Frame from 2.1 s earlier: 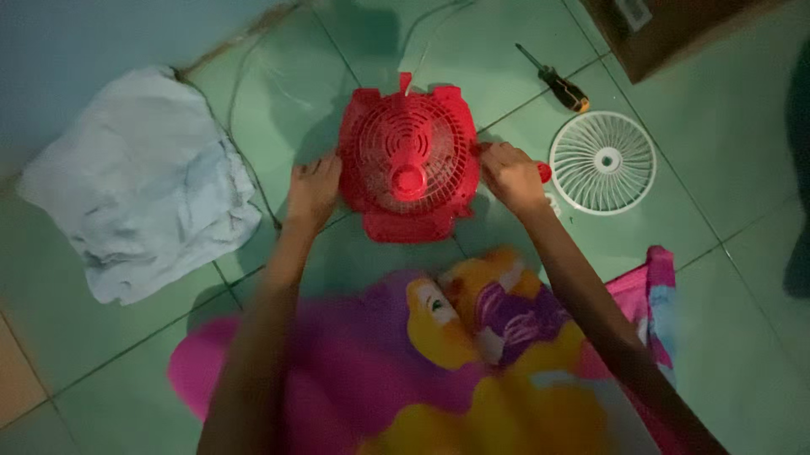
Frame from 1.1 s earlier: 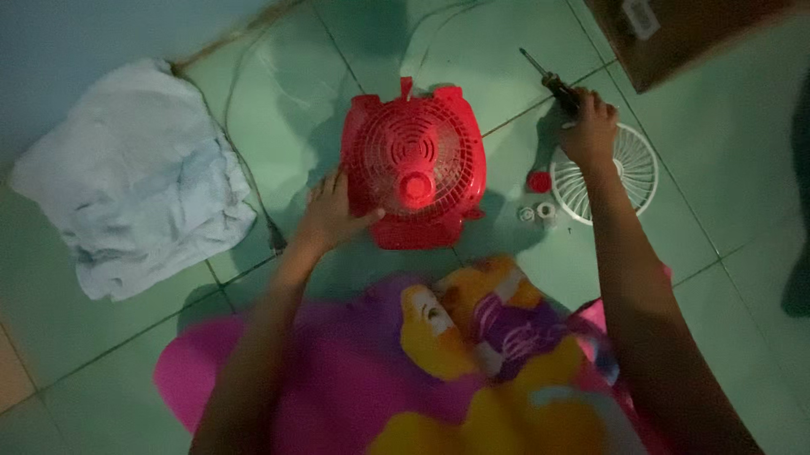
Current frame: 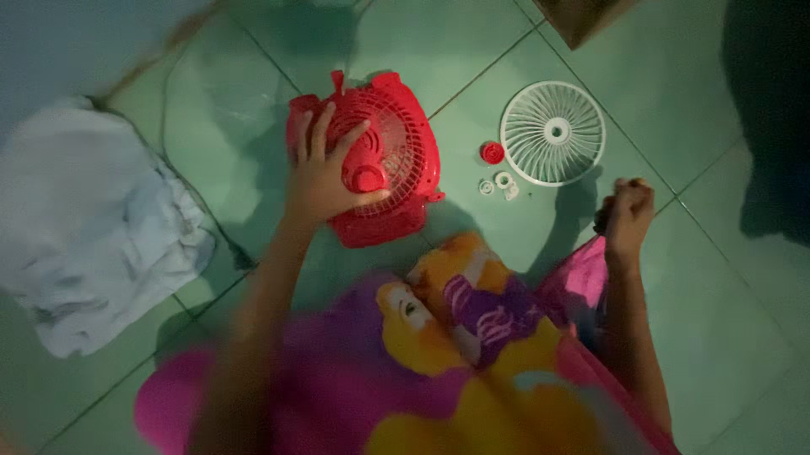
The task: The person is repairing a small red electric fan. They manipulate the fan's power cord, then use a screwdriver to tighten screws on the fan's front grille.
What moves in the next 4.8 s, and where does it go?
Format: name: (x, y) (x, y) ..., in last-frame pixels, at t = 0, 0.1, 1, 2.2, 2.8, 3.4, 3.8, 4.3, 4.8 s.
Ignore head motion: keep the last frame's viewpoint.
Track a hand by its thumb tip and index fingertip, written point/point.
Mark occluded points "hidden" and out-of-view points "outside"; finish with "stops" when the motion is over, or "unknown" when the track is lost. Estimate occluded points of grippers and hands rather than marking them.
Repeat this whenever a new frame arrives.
black and orange screwdriver: (607, 215) (606, 194) (546, 216) (540, 231) (540, 231) (540, 231) (540, 231) (561, 227) (531, 181)
small metal screw: (530, 195) (530, 195) (530, 195) hidden (445, 195) (445, 199) (446, 191) (463, 201) (468, 188)
left hand: (386, 199)/(364, 124) (388, 195)/(365, 124) (388, 187)/(354, 124) (381, 204)/(353, 128) (430, 207)/(433, 181) (436, 198)/(437, 185) (440, 200)/(440, 181) (448, 200)/(456, 194) (455, 192)/(461, 193)
right hand: (618, 181)/(623, 189) (594, 187)/(606, 186) (552, 194)/(580, 188) (528, 192)/(531, 189) (454, 194)/(446, 199) (461, 206)/(449, 204) (585, 197)/(609, 204) (571, 214)/(575, 220) (562, 176)/(563, 188)

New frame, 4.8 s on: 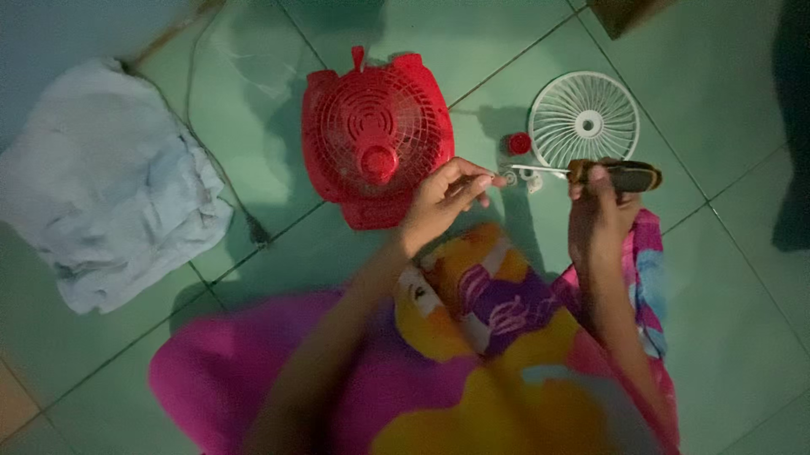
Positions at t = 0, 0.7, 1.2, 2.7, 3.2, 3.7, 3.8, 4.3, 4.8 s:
black and orange screwdriver: (600, 174) (573, 173) (563, 180) (471, 164) (603, 171) (654, 146) (656, 145) (680, 156) (693, 149)
small metal screw: (494, 177) (482, 172) (480, 176) hidden hidden hidden hidden hidden (528, 136)
left hand: (482, 180)/(487, 181) (470, 175)/(476, 173) (470, 178)/(472, 176) (412, 171)/(407, 121) (461, 150)/(470, 121) (466, 102)/(467, 98) (467, 104)/(469, 98) (461, 119)/(467, 102) (521, 145)/(522, 134)
right hand: (597, 170)/(597, 183) (580, 174)/(579, 181) (570, 172)/(573, 190) (487, 155)/(497, 151) (613, 158)/(615, 171) (639, 168)/(635, 183) (644, 166)/(639, 179) (666, 169)/(657, 189) (669, 166)/(661, 185)

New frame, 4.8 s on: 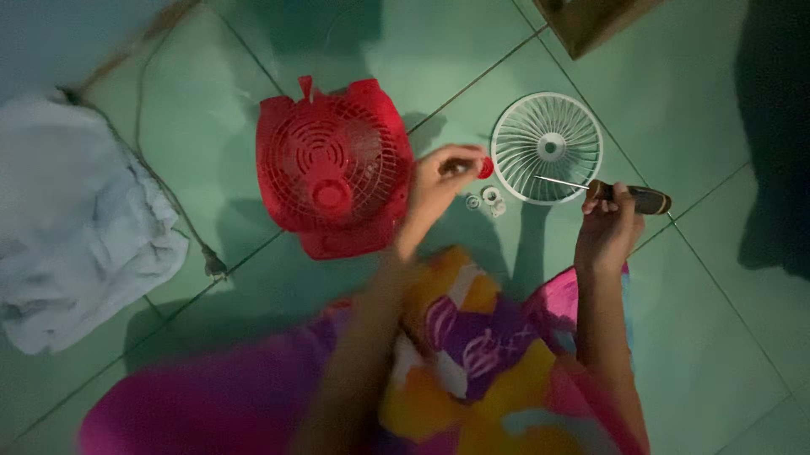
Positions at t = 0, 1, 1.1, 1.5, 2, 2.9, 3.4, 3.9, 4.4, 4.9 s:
black and orange screwdriver: (616, 195) (603, 190) (603, 191) (602, 190) (604, 188) (598, 183) (530, 174) (457, 175) (448, 180) (434, 183)
small metal screw: (485, 158) (496, 195) (496, 195) (496, 195) (492, 192) (492, 178) (435, 189) (396, 205) stops
left hand: (476, 168)/(477, 157) (486, 201)/(485, 183) (486, 201)/(488, 182) (488, 202)/(491, 181) (484, 195)/(485, 184) (486, 201)/(484, 160) (374, 150)/(376, 106) (350, 147)/(332, 110) (351, 153)/(323, 111) (351, 150)/(320, 109)
right hand: (621, 186)/(615, 205) (604, 182)/(593, 195) (608, 184)/(595, 194) (601, 183)/(589, 191) (594, 180)/(587, 180) (596, 173)/(593, 184) (516, 169)/(516, 169) (436, 179)/(445, 174) (428, 184)/(442, 171) (413, 193)/(431, 177)

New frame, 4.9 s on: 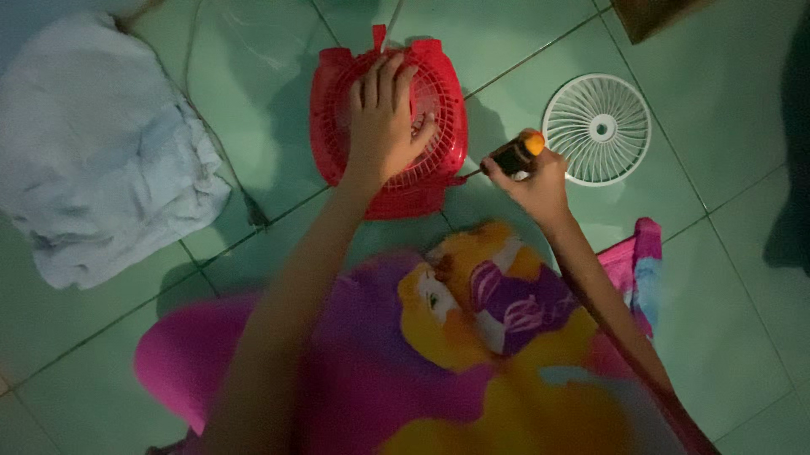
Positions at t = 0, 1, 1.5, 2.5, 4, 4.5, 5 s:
black and orange screwdriver: (509, 157) (483, 147) (475, 149) (467, 175) (477, 160) (482, 163) (486, 171)
left hand: (428, 114)/(409, 66) (435, 107)/(434, 71) (444, 124)/(417, 73) (443, 119)/(418, 73) (439, 129)/(415, 93) (446, 128)/(419, 90) (449, 129)/(421, 99)
right hand: (486, 165)/(506, 151) (490, 142)/(494, 116) (495, 130)/(471, 118) (441, 180)/(472, 157) (466, 167)/(508, 157) (477, 171)/(508, 157) (488, 173)/(504, 145)

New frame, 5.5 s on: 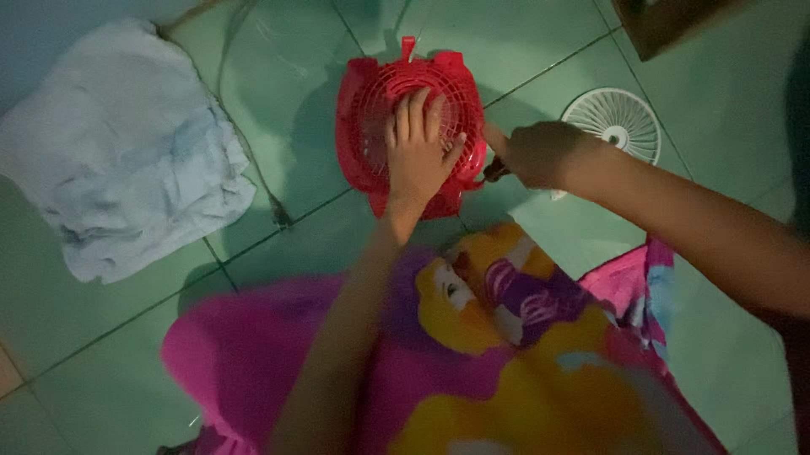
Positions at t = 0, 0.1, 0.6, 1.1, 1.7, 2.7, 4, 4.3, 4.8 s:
black and orange screwdriver: (496, 169) (491, 162) (489, 151) (499, 166) (519, 179) (492, 158) (621, 213) (628, 208) (648, 190)
right hand: (518, 171)/(489, 131) (519, 163)/(487, 127) (502, 179)/(515, 138) (488, 165)/(525, 168) (491, 192)/(530, 192) (510, 187)/(513, 154) (587, 239)/(592, 225) (576, 238)/(588, 219) (576, 220)/(587, 208)

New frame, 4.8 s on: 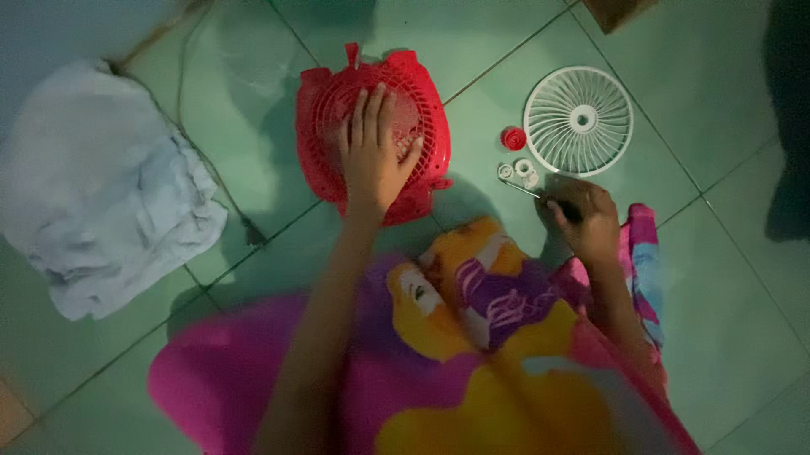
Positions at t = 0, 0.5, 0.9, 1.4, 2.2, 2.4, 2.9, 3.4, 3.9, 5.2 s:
round white fan grille: (578, 120) (578, 124) (618, 102) (632, 150) (622, 149) stops
small metal screw: hidden hidden hidden (561, 121) (538, 144) (529, 153) (507, 177) (506, 190) (503, 195) (494, 179)
left hand: (419, 137)/(389, 92) (418, 142)/(393, 99) (419, 141)/(395, 99) (419, 140)/(394, 100) (417, 136)/(397, 98) (415, 143)/(384, 103) (497, 187)/(499, 175) (495, 203)/(498, 182) (491, 205)/(487, 192) (474, 184)/(477, 179)
right hand: (556, 206)/(565, 193) (574, 190)/(586, 123) (581, 168)/(621, 110) (595, 188)/(640, 153) (576, 116)/(583, 115) (570, 118)/(577, 113) (505, 180)/(498, 178) (509, 195)/(503, 193) (510, 205)/(505, 199) (565, 222)/(564, 208)

